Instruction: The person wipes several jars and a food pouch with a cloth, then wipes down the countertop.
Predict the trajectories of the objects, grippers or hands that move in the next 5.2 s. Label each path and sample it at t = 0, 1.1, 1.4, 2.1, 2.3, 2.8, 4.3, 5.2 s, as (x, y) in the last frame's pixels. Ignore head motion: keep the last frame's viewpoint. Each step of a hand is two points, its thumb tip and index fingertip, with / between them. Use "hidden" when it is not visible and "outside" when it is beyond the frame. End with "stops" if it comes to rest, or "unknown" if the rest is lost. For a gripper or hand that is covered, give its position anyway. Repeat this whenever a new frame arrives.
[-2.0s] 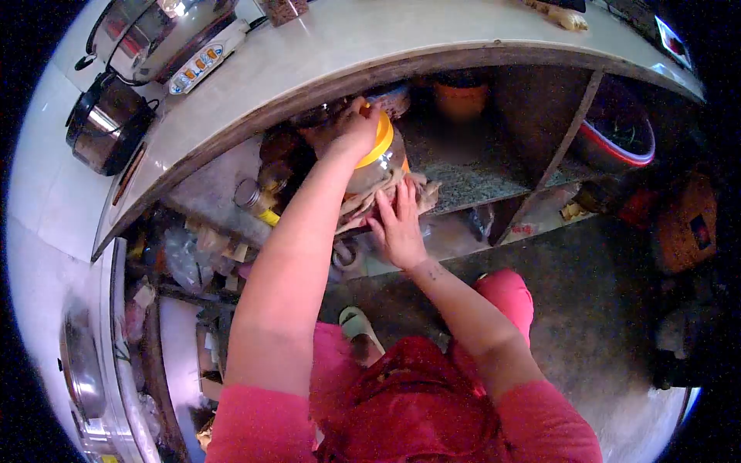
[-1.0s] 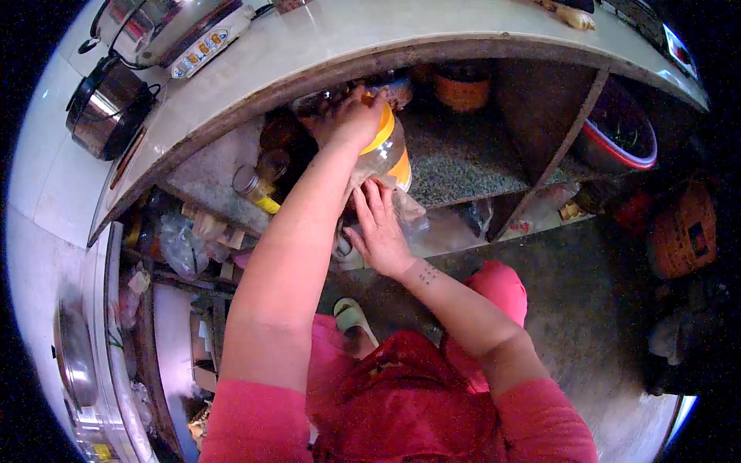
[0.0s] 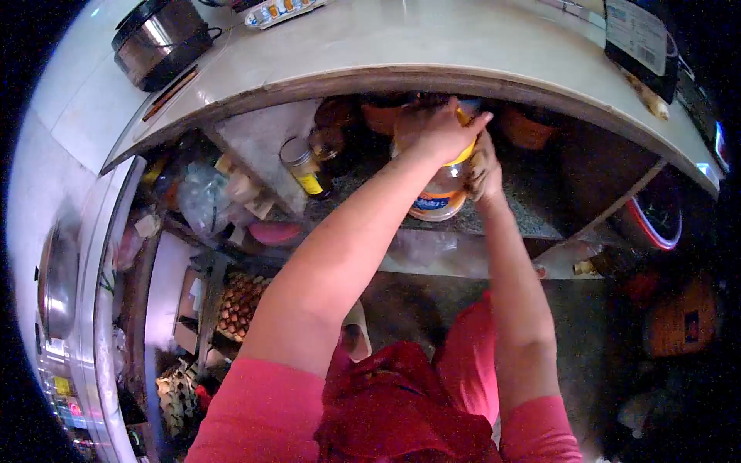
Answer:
large plastic jar with yellow lid and orange label: (441, 171) (446, 131) (447, 130) (491, 136) (502, 136) (501, 138) (489, 135) (445, 138)
stained beige cloth: (474, 171) (484, 234) (479, 233) (475, 234) (478, 233) (490, 232) stops
left hand: (483, 118)/(453, 107) (439, 155)/(430, 159) (443, 151)/(426, 156) (477, 156)/(467, 150) (492, 153)/(482, 146) (484, 240)/(480, 220) (513, 112)/(504, 89) (436, 202)/(442, 168)
right hand: (471, 136)/(467, 122) (499, 222)/(498, 206) (494, 223)/(493, 205) (486, 222)/(485, 204) (489, 222)/(488, 204) (504, 220)/(500, 204) (509, 215)/(505, 200) (511, 217)/(508, 202)

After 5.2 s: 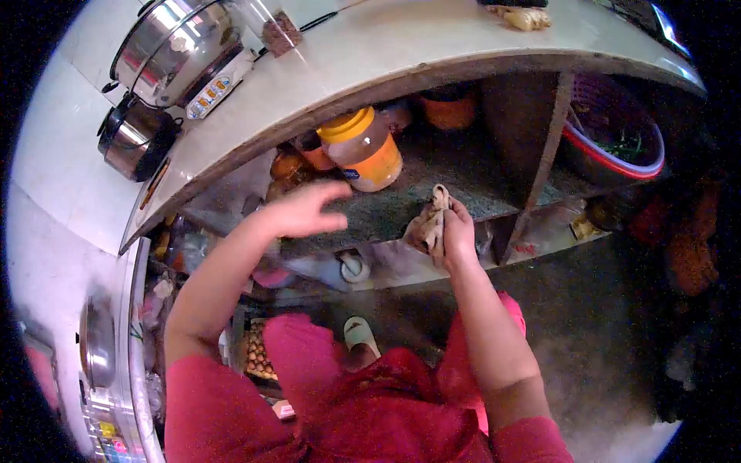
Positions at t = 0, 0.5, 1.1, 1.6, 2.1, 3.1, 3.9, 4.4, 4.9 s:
stained beige cloth: (430, 225) (443, 205) (435, 192) (438, 194) (445, 223) (351, 213) (342, 219) (382, 205) (386, 206)
clear jar with silver lid and reddish-brown contents: (271, 23) (271, 23) (271, 22) (260, 36) (209, 272) (367, 240) (391, 222) (386, 226) (389, 234)
left hand: (339, 221)/(345, 189) (213, 25)/(223, 19) outside outside (165, 301)/(120, 236) (358, 264)/(325, 225) (360, 268)/(337, 231) (360, 260)/(334, 222) (356, 263)/(353, 233)
right hand: (442, 209)/(440, 194) (483, 189)/(451, 178) (464, 167)/(442, 158) (465, 171)/(440, 165) (481, 202)/(457, 192) (345, 238)/(338, 218) (342, 260)/(329, 239) (387, 207)/(393, 181) (380, 203)/(378, 191)

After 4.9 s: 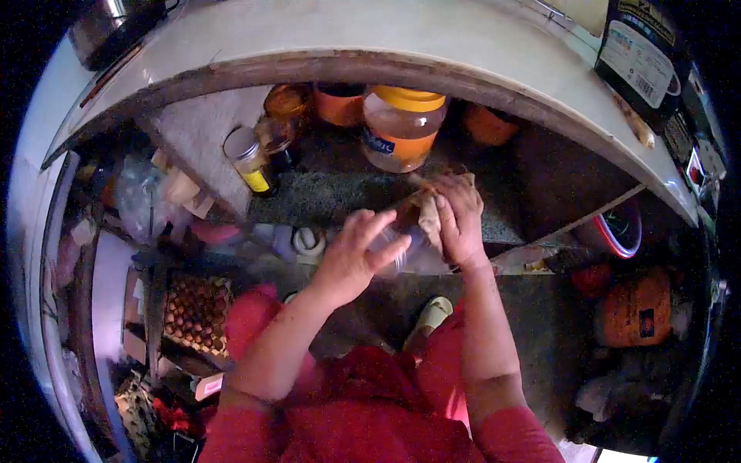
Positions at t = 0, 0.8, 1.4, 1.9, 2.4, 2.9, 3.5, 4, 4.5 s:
stained beige cloth: (438, 206) (373, 222) (454, 226) (381, 223) (449, 217) (392, 215) (426, 221) (431, 220) (415, 209)
clear jar with silver lid and reddish-brown contents: (405, 229) (414, 225) (414, 231) (416, 228) (402, 221) (396, 220) (387, 229) (395, 226) (384, 224)
left hand: (374, 258)/(399, 228) (388, 259)/(381, 224) (385, 265)/(388, 213) (382, 262)/(373, 218) (380, 263)/(358, 207) (352, 230)/(350, 229) (365, 231)/(350, 223) (385, 272)/(358, 204) (379, 262)/(345, 207)
right hand: (435, 202)/(431, 184) (365, 261)/(358, 235) (459, 193)/(458, 181) (367, 259)/(375, 215) (458, 187)/(450, 182) (359, 265)/(372, 221) (431, 200)/(449, 179) (441, 193)/(452, 180) (423, 205)/(434, 179)

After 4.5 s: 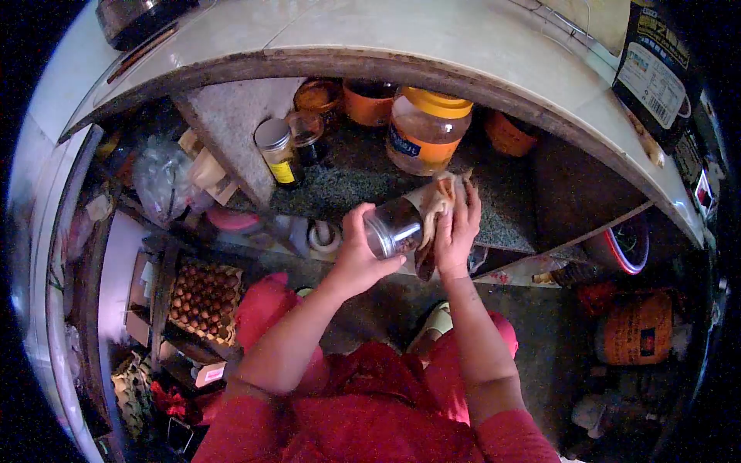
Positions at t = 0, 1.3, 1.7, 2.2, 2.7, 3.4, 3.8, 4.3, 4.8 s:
stained beige cloth: (438, 212) (415, 210) (438, 212) (444, 219) (447, 219) (391, 207) (442, 206) (456, 225) (458, 229)
clear jar with silver lid and reddish-brown contents: (406, 223) (394, 226) (407, 225) (402, 225) (411, 214) (424, 217) (409, 225) (412, 228) (415, 228)
left hand: (399, 260)/(370, 205) (402, 257)/(362, 208) (403, 259)/(370, 212) (388, 229)/(368, 224) (400, 251)/(356, 184) (388, 264)/(378, 211) (399, 262)/(370, 214) (401, 251)/(372, 219) (408, 264)/(365, 204)
right hand: (446, 208)/(457, 184) (401, 243)/(407, 208) (439, 214)/(445, 188) (457, 205)/(468, 190) (457, 204)/(466, 191) (376, 265)/(378, 232) (442, 210)/(447, 189) (468, 196)/(466, 192) (471, 196)/(467, 191)

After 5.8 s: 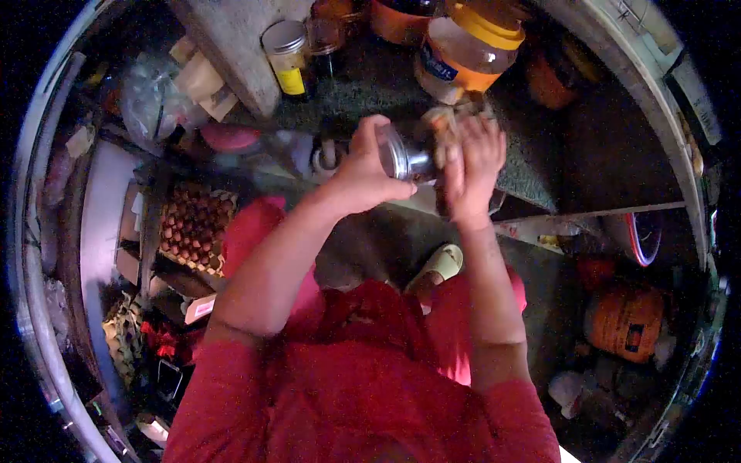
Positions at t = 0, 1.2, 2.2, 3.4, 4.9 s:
stained beige cloth: (449, 139) (485, 172) (474, 153) (458, 149) (408, 150)
clear jar with silver lid and reddish-brown contents: (417, 155) (442, 159) (436, 157) (424, 158) (452, 161)
left hand: (411, 189)/(387, 123) (421, 203)/(416, 101) (420, 193)/(395, 127) (419, 186)/(387, 137) (416, 193)/(416, 149)
right hand: (448, 151)/(456, 121) (508, 135)/(498, 134) (481, 141)/(483, 122) (447, 162)/(462, 124) (398, 190)/(401, 149)

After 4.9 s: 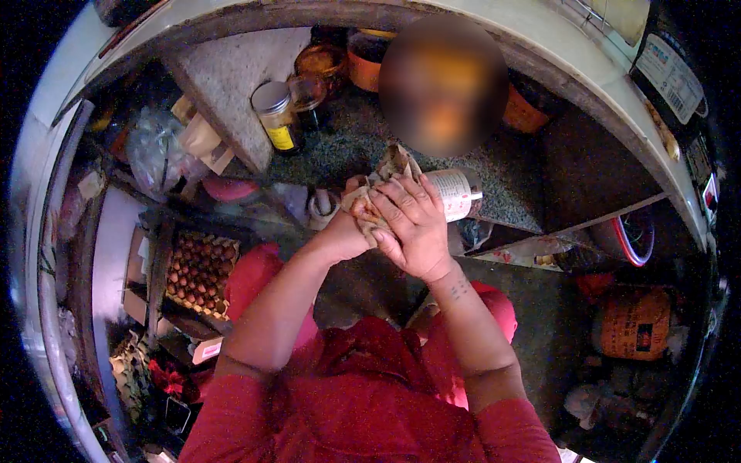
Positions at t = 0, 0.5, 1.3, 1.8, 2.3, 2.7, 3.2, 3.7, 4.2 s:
stained beige cloth: (382, 194) (470, 204) (454, 190) (399, 199) (472, 200) (470, 200) (430, 189) (422, 193) (455, 191)
clear jar with silver lid and reddish-brown contents: (428, 199) (420, 200) (416, 199) (429, 196) (420, 196) (419, 194) (408, 200) (390, 193) (409, 193)
left hand: (398, 232)/(395, 192) (406, 234)/(373, 183) (398, 241)/(376, 174) (404, 238)/(388, 195) (409, 235)/(376, 180) (405, 219)/(380, 161) (403, 233)/(384, 164) (401, 222)/(371, 174) (403, 226)/(368, 171)
right hand: (376, 232)/(376, 194) (478, 170)/(477, 159) (452, 182)/(461, 161) (400, 231)/(400, 192) (484, 164)/(480, 160) (486, 167)/(487, 161) (428, 194)/(435, 165) (420, 208)/(428, 179) (459, 174)/(462, 156)

